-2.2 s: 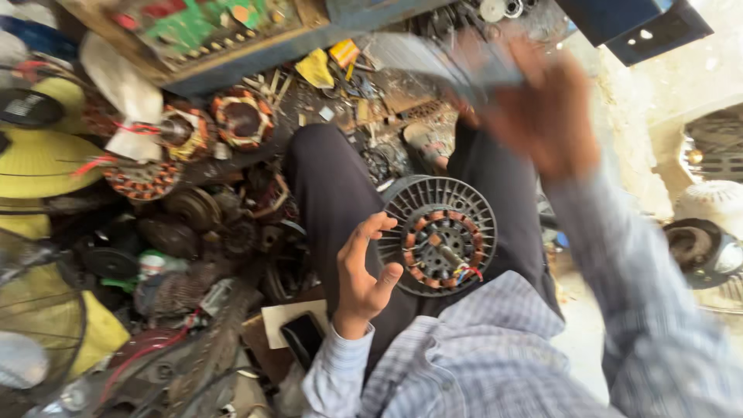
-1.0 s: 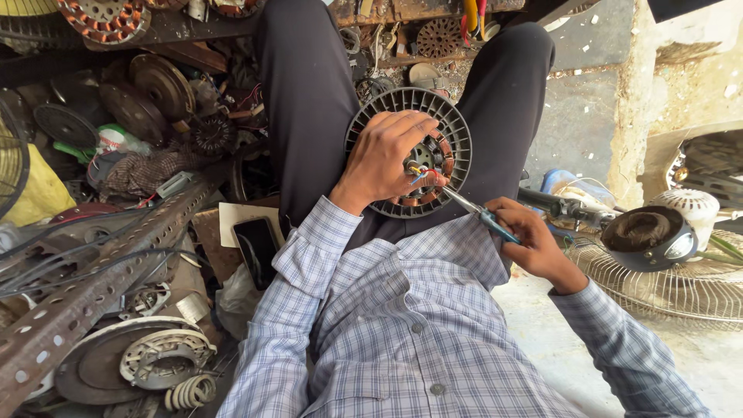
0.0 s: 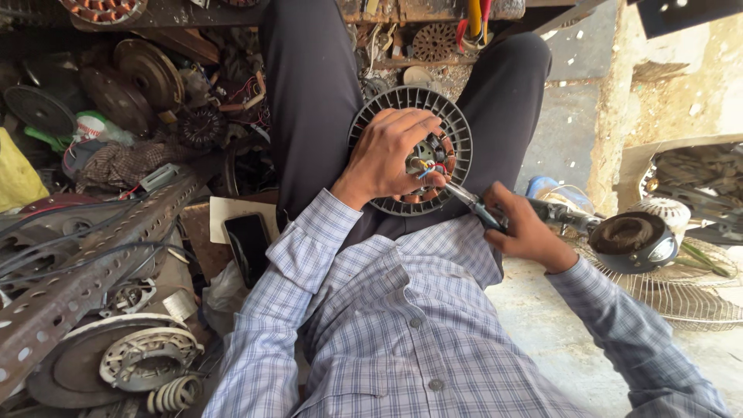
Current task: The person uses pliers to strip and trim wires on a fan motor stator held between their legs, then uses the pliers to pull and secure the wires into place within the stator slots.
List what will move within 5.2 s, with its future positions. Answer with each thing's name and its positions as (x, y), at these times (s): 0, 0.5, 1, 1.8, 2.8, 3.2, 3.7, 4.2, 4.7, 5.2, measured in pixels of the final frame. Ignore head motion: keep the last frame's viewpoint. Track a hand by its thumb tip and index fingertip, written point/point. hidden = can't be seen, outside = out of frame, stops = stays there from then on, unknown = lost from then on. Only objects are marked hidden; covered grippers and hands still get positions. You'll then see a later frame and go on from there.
blue-handled long-nose pliers: (475, 206) (466, 210) (471, 197) (493, 211) (473, 203) (472, 185) (484, 213) (479, 211) (472, 185) (476, 195)
left hand: (446, 184)/(434, 123) (445, 184)/(436, 121) (451, 182)/(433, 121) (454, 185)/(422, 120) (471, 182)/(451, 140) (470, 181)/(445, 134) (447, 187)/(457, 108) (448, 188)/(458, 117) (444, 186)/(442, 129) (441, 182)/(444, 119)
right hand: (490, 233)/(488, 206) (482, 253)/(467, 200) (485, 224)/(486, 196) (504, 251)/(489, 215) (478, 225)/(484, 200) (476, 198)/(483, 179) (495, 251)/(483, 206) (490, 244)/(480, 200) (487, 196)/(488, 177) (494, 230)/(478, 192)

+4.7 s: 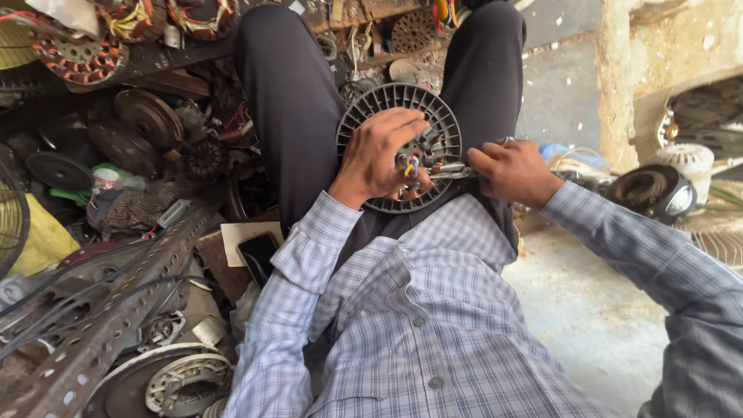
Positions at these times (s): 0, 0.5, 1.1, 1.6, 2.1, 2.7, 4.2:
blue-handled long-nose pliers: (466, 172) (470, 182) (467, 184) (485, 172) (488, 177) (478, 191) (475, 188)
right hand: (483, 179)/(479, 161) (495, 213)/(472, 177) (489, 205)/(482, 181) (512, 206)/(501, 168) (511, 206)/(498, 177) (503, 221)/(477, 181) (495, 223)/(474, 176)

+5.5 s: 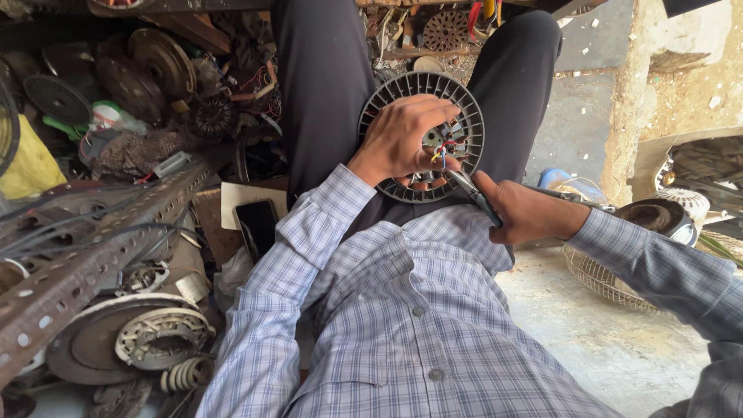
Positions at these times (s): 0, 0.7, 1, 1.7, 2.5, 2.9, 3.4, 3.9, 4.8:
blue-handled long-nose pliers: (476, 196) (486, 162) (515, 186) (479, 187) (480, 156) (507, 177) (500, 187) (485, 181) (503, 183)
left hand: (453, 171)/(449, 110) (468, 148)/(437, 103) (466, 165)/(444, 90) (453, 164)/(457, 95) (466, 153)/(439, 96) (463, 154)/(439, 83) (455, 154)/(463, 72) (463, 153)/(462, 80) (468, 149)/(438, 77)
right hand: (495, 234)/(480, 193) (508, 196)/(505, 158) (525, 227)/(514, 182) (503, 215)/(476, 178) (493, 181)/(492, 148) (517, 214)/(504, 167) (515, 227)/(499, 174) (498, 206)/(482, 173) (517, 216)/(520, 188)

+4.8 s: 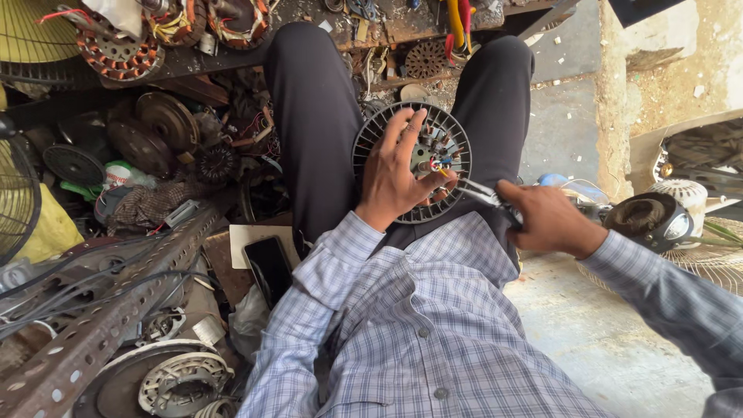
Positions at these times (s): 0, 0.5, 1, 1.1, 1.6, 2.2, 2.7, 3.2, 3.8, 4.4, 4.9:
blue-handled long-nose pliers: (495, 201) (479, 201) (483, 198) (486, 204) (482, 200) (475, 199) (479, 185) (473, 169) (494, 212) (482, 196) (495, 212)
left hand: (452, 177)/(418, 112) (472, 178)/(455, 115) (463, 177)/(439, 115) (463, 175)/(438, 115) (462, 177)/(437, 115) (462, 176)/(439, 116) (463, 167)/(431, 112) (465, 162)/(426, 112) (459, 191)/(450, 112) (454, 184)/(441, 121) (456, 182)/(442, 120)
right hand: (513, 231)/(511, 204) (492, 231)/(475, 201) (505, 229)/(488, 204) (506, 236)/(488, 208) (499, 230)/(481, 202) (491, 230)/(472, 199) (486, 209)/(493, 185) (491, 168)/(486, 155) (505, 244)/(488, 217) (493, 220)/(492, 190) (507, 235)/(505, 200)

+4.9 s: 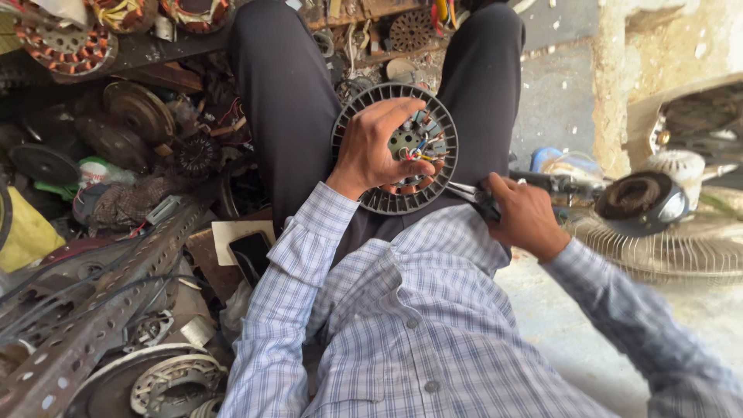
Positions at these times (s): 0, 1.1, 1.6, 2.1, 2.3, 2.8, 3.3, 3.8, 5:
blue-handled long-nose pliers: (479, 197) (470, 182) (457, 178) (469, 170) (474, 169) (466, 171) (464, 168) (509, 202) (482, 200)
left hand: (432, 172)/(418, 106) (429, 172)/(418, 110) (429, 165)/(413, 106) (433, 154)/(406, 104) (436, 160)/(410, 111) (438, 157)/(407, 108) (437, 159)/(409, 111) (431, 159)/(407, 109) (435, 191)/(399, 169)
right hand: (491, 221)/(489, 186) (483, 205)/(483, 181) (477, 204)/(471, 178) (475, 200)/(465, 166) (487, 197)/(472, 166) (480, 204)/(471, 165) (494, 200)/(480, 164) (525, 237)/(504, 226) (482, 234)/(479, 190)

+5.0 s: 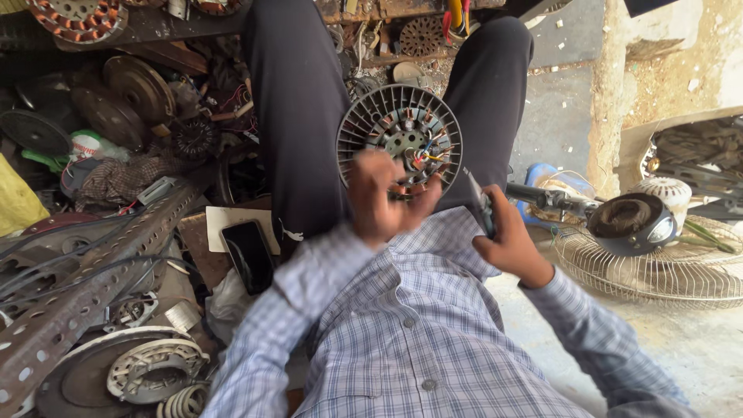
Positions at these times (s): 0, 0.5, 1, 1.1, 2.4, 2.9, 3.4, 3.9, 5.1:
blue-handled long-nose pliers: (484, 204) (454, 220) (467, 221) (468, 219) (451, 174) (460, 179) (468, 161) (484, 185) (482, 179)
left hand: (442, 190)/(408, 165) (448, 203)/(445, 203) (456, 197)/(458, 202) (457, 196)/(459, 202) (421, 205)/(411, 193) (442, 189)/(437, 108) (445, 170)/(402, 108) (430, 187)/(435, 98) (423, 175)/(417, 112)
right hand: (481, 238)/(481, 194) (451, 252)/(452, 220) (499, 267)/(446, 215) (499, 267)/(448, 214) (473, 212)/(475, 179) (475, 203)/(479, 178) (492, 194)/(495, 164) (502, 222)/(497, 189) (511, 216)/(482, 175)

